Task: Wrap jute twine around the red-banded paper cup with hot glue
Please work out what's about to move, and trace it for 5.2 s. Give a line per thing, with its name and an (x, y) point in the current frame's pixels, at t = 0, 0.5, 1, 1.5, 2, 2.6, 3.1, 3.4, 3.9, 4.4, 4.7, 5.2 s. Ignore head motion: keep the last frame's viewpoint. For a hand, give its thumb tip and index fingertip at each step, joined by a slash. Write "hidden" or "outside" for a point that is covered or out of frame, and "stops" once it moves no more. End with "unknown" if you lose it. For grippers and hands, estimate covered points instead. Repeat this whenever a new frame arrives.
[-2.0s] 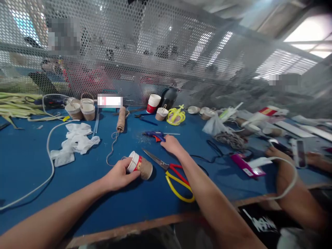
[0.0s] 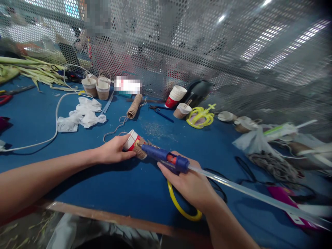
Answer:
blue hot glue gun: (167, 158) (168, 159) (170, 160) (172, 158) (173, 156) (169, 161) (174, 154) (175, 153) (175, 155) (174, 157) (171, 160) (167, 163)
right hand: (161, 162)/(163, 167) (161, 163)/(165, 167) (161, 163)/(166, 168) (166, 161)/(165, 167) (168, 160)/(164, 162) (164, 168)/(161, 168) (170, 161)/(163, 161) (170, 159)/(163, 161) (169, 161)/(162, 162) (170, 163)/(162, 163) (166, 164)/(164, 163) (162, 166)/(164, 172)

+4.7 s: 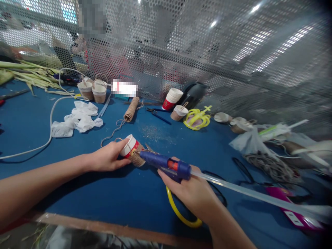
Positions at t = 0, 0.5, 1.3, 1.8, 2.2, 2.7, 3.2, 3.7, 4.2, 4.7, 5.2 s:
red-banded paper cup wrapped in twine: (134, 151) (134, 151) (135, 152) (135, 152) (135, 150) (135, 151) (136, 152) (137, 152) (137, 155) (140, 158) (141, 159)
blue hot glue gun: (168, 164) (164, 167) (171, 153) (172, 154) (177, 146) (169, 131) (170, 135) stops
jute twine strand: (110, 136) (110, 136) (110, 136) (110, 136) (110, 136) (110, 136) (110, 136) (136, 125) (145, 127) (145, 130) (143, 134)
left hand: (132, 161)/(134, 150) (132, 161)/(134, 149) (132, 162)/(135, 150) (131, 162)/(134, 152) (132, 160)/(134, 146) (132, 161)/(134, 148) (132, 162)/(133, 152) (134, 163)/(136, 150) (136, 166)/(139, 151) (137, 169)/(140, 151) (135, 170)/(140, 156)
right hand: (163, 168)/(161, 167) (159, 170)/(162, 176) (163, 160)/(168, 167) (163, 161)/(166, 167) (168, 157)/(166, 158) (166, 129)/(168, 139) (136, 131)/(136, 132) (137, 129)/(138, 133) (148, 133)/(151, 138) (150, 135)/(151, 140) (147, 138)/(148, 144)

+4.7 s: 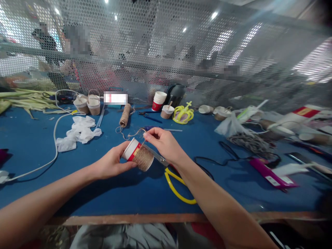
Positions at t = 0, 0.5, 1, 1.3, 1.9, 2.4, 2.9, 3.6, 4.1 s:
red-banded paper cup wrapped in twine: (139, 155) (140, 155) (139, 154) (136, 145) (135, 147) (137, 143) (135, 147) (133, 150) (138, 168)
jute twine strand: (139, 131) (137, 134) (126, 139) (120, 131) (121, 133) (120, 130) (121, 133) (121, 135) (115, 139)
left hand: (138, 163)/(139, 150) (137, 165)/(139, 153) (137, 163)/(138, 150) (135, 155)/(134, 141) (140, 159)/(138, 148) (137, 153)/(138, 143) (135, 156)/(135, 145) (136, 160)/(135, 148) (139, 176)/(139, 169)
right hand: (143, 134)/(145, 138) (142, 137)/(144, 142) (142, 135)/(141, 141) (140, 146)/(136, 142) (137, 155)/(137, 143) (139, 151)/(141, 138) (138, 154)/(138, 143) (136, 158)/(137, 141) (147, 141)/(136, 144)

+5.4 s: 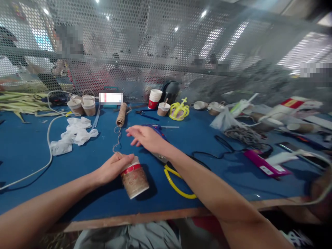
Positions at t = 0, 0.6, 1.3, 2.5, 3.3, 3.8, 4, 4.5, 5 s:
red-banded paper cup wrapped in twine: (134, 178) (131, 152) stops
blue hot glue gun: (156, 128) (153, 124) (160, 144) (157, 149) (159, 144) (159, 146) (159, 145) (157, 152) (159, 144)
left hand: (135, 153)/(125, 172) (128, 145)/(134, 154) (127, 143)/(133, 150) (127, 142)/(136, 145) (127, 145)/(134, 147) (127, 145)/(135, 147) (127, 145)/(136, 146) (127, 144)/(134, 149) (127, 145)/(134, 149)
right hand: (129, 128)/(127, 134) (157, 132)/(159, 125) (155, 152)/(162, 160) (153, 156)/(148, 154) (154, 152)/(156, 157) (154, 153)/(155, 160) (155, 153)/(153, 155) (153, 158)/(148, 152) (154, 151)/(155, 155)

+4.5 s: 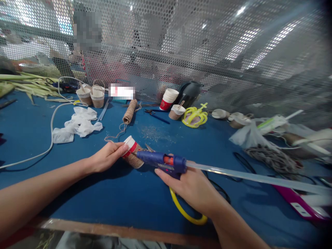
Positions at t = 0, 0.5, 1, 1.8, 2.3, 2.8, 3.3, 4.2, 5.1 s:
blue hot glue gun: (164, 161) (168, 152) (169, 152) (170, 150) (170, 150) (171, 151) (171, 153) (166, 163) (168, 149)
right hand: (158, 167)/(152, 159) (161, 159)/(161, 164) (160, 160)/(168, 171) (163, 160)/(170, 169) (162, 159)/(170, 169) (163, 161)/(170, 170) (163, 162)/(171, 173) (158, 171)/(159, 176) (161, 158)/(172, 173)

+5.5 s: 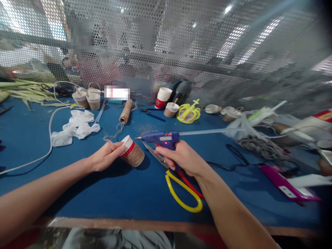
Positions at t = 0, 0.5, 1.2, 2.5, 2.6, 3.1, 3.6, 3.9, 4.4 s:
red-banded paper cup wrapped in twine: (132, 151) (131, 151) (133, 156) (140, 165) (140, 164) (137, 158) (133, 159) (135, 160) (136, 160)
blue hot glue gun: (163, 139) (161, 129) (161, 133) stops
jute twine strand: (113, 136) (113, 136) (117, 137) (140, 136) (140, 136) (139, 135) (132, 135) (132, 135) (126, 137)
left hand: (127, 146)/(135, 151) (131, 156)/(131, 152) (132, 166)/(132, 158) (135, 181)/(137, 171) (135, 181)/(136, 171) (138, 173)/(139, 159) (136, 163)/(135, 161) (137, 167)/(134, 164) (136, 164)/(135, 164)
right hand: (156, 147)/(162, 157) (161, 128)/(163, 136) (123, 141)/(124, 144) (143, 147)/(144, 149) (143, 147)/(143, 149) (144, 145)/(143, 147) (139, 147)/(139, 149) (141, 146)/(141, 150) (142, 142)/(140, 145)

